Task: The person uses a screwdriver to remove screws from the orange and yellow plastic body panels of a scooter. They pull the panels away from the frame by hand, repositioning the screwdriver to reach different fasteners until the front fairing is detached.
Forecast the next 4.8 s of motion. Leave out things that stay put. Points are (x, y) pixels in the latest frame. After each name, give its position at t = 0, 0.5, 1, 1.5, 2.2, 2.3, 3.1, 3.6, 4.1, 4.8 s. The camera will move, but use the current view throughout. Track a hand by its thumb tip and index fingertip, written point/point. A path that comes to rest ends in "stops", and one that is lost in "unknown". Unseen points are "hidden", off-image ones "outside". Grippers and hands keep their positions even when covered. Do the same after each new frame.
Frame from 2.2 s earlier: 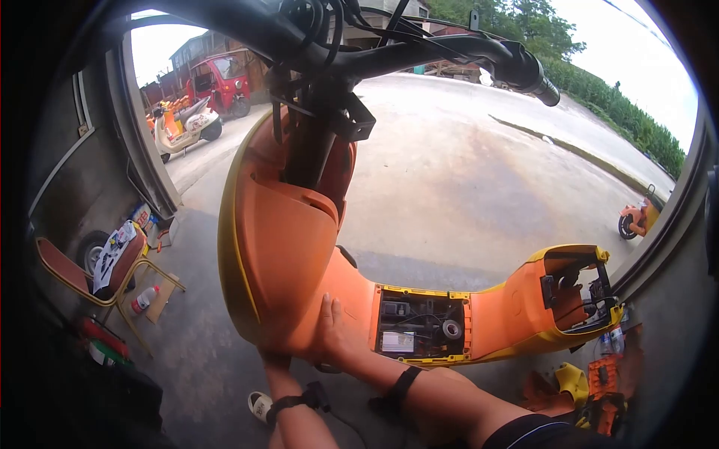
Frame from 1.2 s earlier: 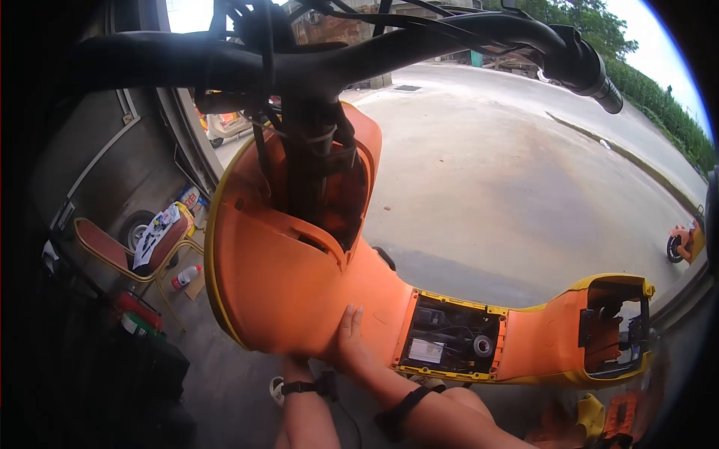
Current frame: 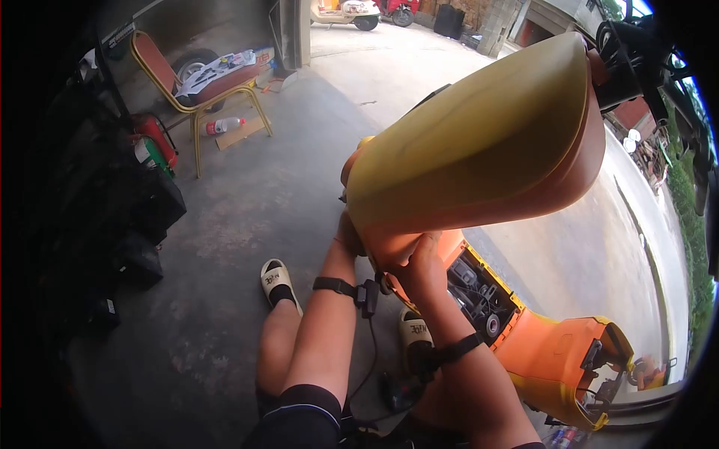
long screwdriver with black handle: hidden hidden hidden hidden (444, 287) (445, 295) (492, 361) (458, 342) (427, 362) (421, 350)
orange and yellow scooter front fairing: (466, 168) (469, 167) (467, 172) (451, 170) (457, 169) (458, 169) (480, 177) (470, 169) (467, 172) (485, 177)
left hand: (383, 209)/(387, 189) (387, 209)/(389, 192) (387, 217)/(391, 190) (375, 204)/(385, 183) (361, 243)/(378, 244) (363, 250)/(375, 243) (401, 298)/(370, 260) (399, 293)/(383, 263) (402, 293)/(387, 264) (404, 286)/(383, 263)
right hand: (387, 262)/(434, 221) (385, 264)/(434, 218) (384, 247)/(429, 218) (394, 243)/(438, 218) (455, 248)/(459, 236) (464, 250)/(466, 237) (569, 337)/(574, 323) (532, 331)/(533, 320) (443, 334)/(446, 328) (364, 389)/(360, 379)

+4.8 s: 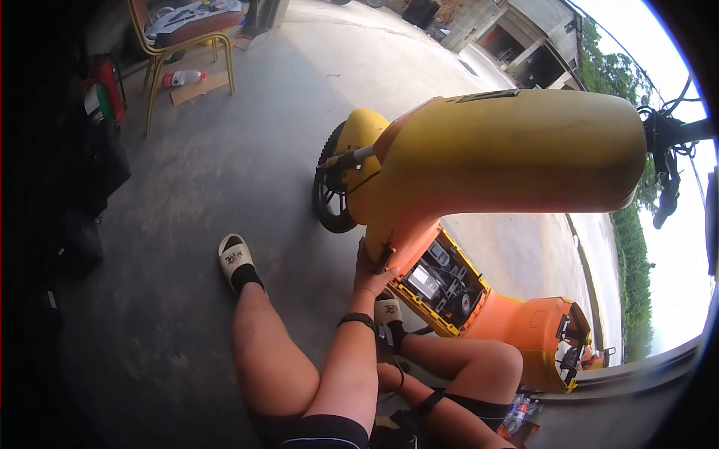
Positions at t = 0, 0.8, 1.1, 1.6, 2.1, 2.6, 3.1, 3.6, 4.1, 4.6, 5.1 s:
long screwdriver with black handle: (441, 328) (436, 315) (428, 323) (423, 332) (408, 337) (415, 343) (453, 293) (447, 285) (424, 307) (390, 341) (395, 336)
orange and yellow scooter front fairing: (489, 168) (479, 165) (444, 147) (443, 117) (432, 130) (462, 152) (465, 156) (467, 164) (475, 168) (471, 161) (476, 162)
left hand: (399, 265)/(376, 241) (393, 270)/(378, 245) (379, 275)/(372, 242) (373, 257)/(377, 237) (371, 248)/(366, 231) (382, 249)/(366, 230) (378, 251)/(367, 229) (374, 253)/(367, 230) (382, 250)/(367, 231) (382, 251)/(366, 230) (375, 254)/(366, 230)
right hand: (360, 376)/(352, 365) (453, 344)/(453, 334) (442, 350)/(434, 341) (429, 356)/(417, 348) (405, 365)/(402, 354) (415, 365)/(407, 363) (443, 284)/(434, 291) (435, 267)/(428, 279) (408, 309)/(403, 321) (388, 347)/(381, 355) (392, 343)/(384, 350)

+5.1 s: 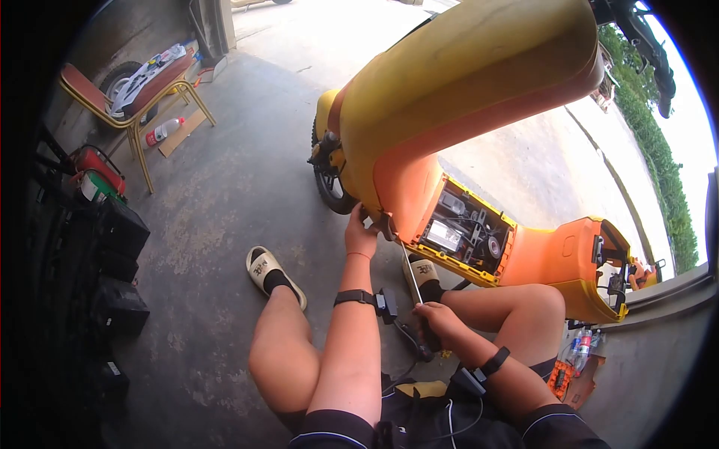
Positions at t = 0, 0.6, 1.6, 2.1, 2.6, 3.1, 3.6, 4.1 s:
long screwdriver with black handle: (419, 299) (435, 293) (444, 228) (459, 230) (453, 222) (457, 227) stops
right hand: (417, 306)/(413, 314) (433, 306)/(432, 311) (462, 227)/(465, 226) (477, 228)/(477, 233) (463, 219)/(464, 220) (469, 224)/(469, 225) (468, 235)/(469, 233) (468, 237)/(472, 233)

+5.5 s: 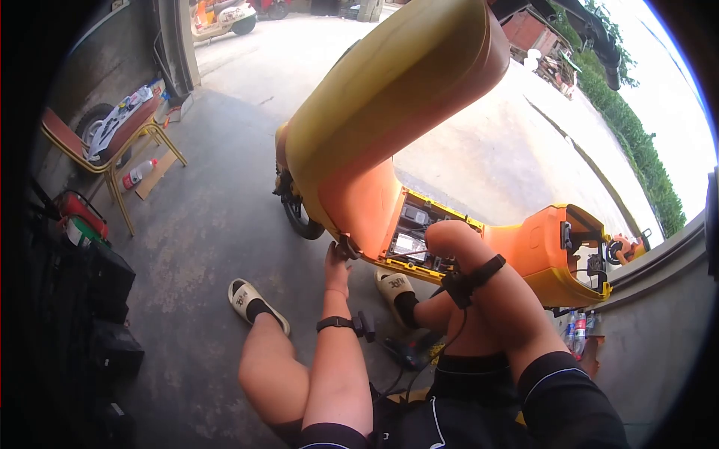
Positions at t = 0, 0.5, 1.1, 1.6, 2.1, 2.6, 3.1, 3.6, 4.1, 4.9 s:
long screwdriver with black handle: (427, 249) (428, 249) (423, 248) (437, 239) (530, 242) (468, 254) (432, 265) (416, 269) (395, 264) (455, 232)
orange and yellow scooter front fairing: (376, 123) (370, 118) (371, 117) (371, 120) (349, 108) (370, 116) (370, 116) (370, 116) (375, 114) (377, 117)
left hand: (349, 248)/(341, 238) (365, 259)/(337, 233) (366, 255)/(338, 230) (361, 262)/(334, 237) (349, 249)/(333, 215) (314, 243)/(279, 208) (314, 272)/(294, 242) (325, 248)/(299, 226) (363, 227)/(313, 206) (361, 226)/(318, 207)
right hand: (438, 255)/(437, 251) (440, 256)/(437, 251) (436, 251)/(434, 250) (450, 240)/(450, 238) (549, 253)/(547, 248) (498, 269)/(492, 262) (460, 279)/(459, 276) (451, 289)/(447, 282) (436, 288)/(433, 281) (443, 235)/(442, 242)

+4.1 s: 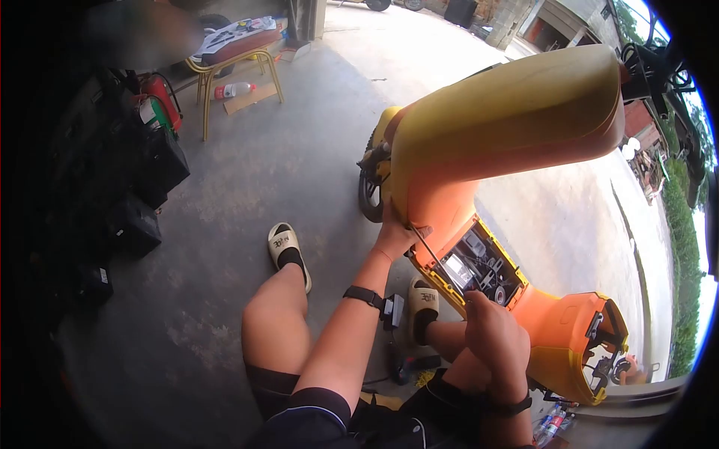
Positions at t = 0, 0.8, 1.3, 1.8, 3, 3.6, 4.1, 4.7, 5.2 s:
long screwdriver with black handle: (449, 275) (512, 272) (456, 235) (459, 221) (454, 211) (441, 218) stops
left hand: (431, 230)/(395, 191) (430, 229)/(399, 194) (431, 230)/(399, 192) (427, 229)/(400, 195) (433, 222)/(410, 182) (427, 217)/(404, 185) (427, 218)/(404, 185) (425, 219)/(402, 185) (426, 217)/(407, 189)
right hand: (475, 313)/(474, 306) (501, 270)/(497, 276) (427, 215)/(464, 216) (416, 220)/(474, 194) (414, 218)/(473, 184) (409, 213)/(468, 185) (406, 213)/(472, 188) (408, 214)/(467, 189) (407, 213)/(466, 189)

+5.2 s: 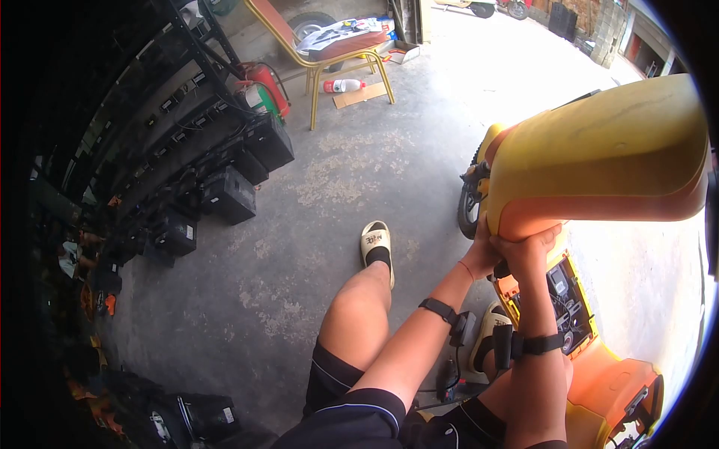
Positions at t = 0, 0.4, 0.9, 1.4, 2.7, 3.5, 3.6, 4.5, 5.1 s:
long screwdriver with black handle: (526, 251) (526, 252) (538, 243) (542, 238) (528, 241) stops
orange and yellow scooter front fairing: (584, 172) (584, 171) (579, 158) (575, 150) (585, 170) (589, 162) (590, 162) (584, 166) (585, 167)
left hand: (515, 245)/(502, 213) (516, 248)/(498, 207) (517, 258)/(501, 221) (519, 243)/(502, 193) (509, 244)/(515, 216) (511, 237)/(515, 218) (514, 236)/(518, 218) stops
right hand: (497, 238)/(558, 223) (497, 238)/(557, 221) (497, 237)/(561, 230) (498, 222)/(551, 222) (508, 230)/(547, 223) (503, 225)/(545, 227) (501, 224)/(548, 226) (503, 225)/(549, 224) (504, 224)/(543, 221)

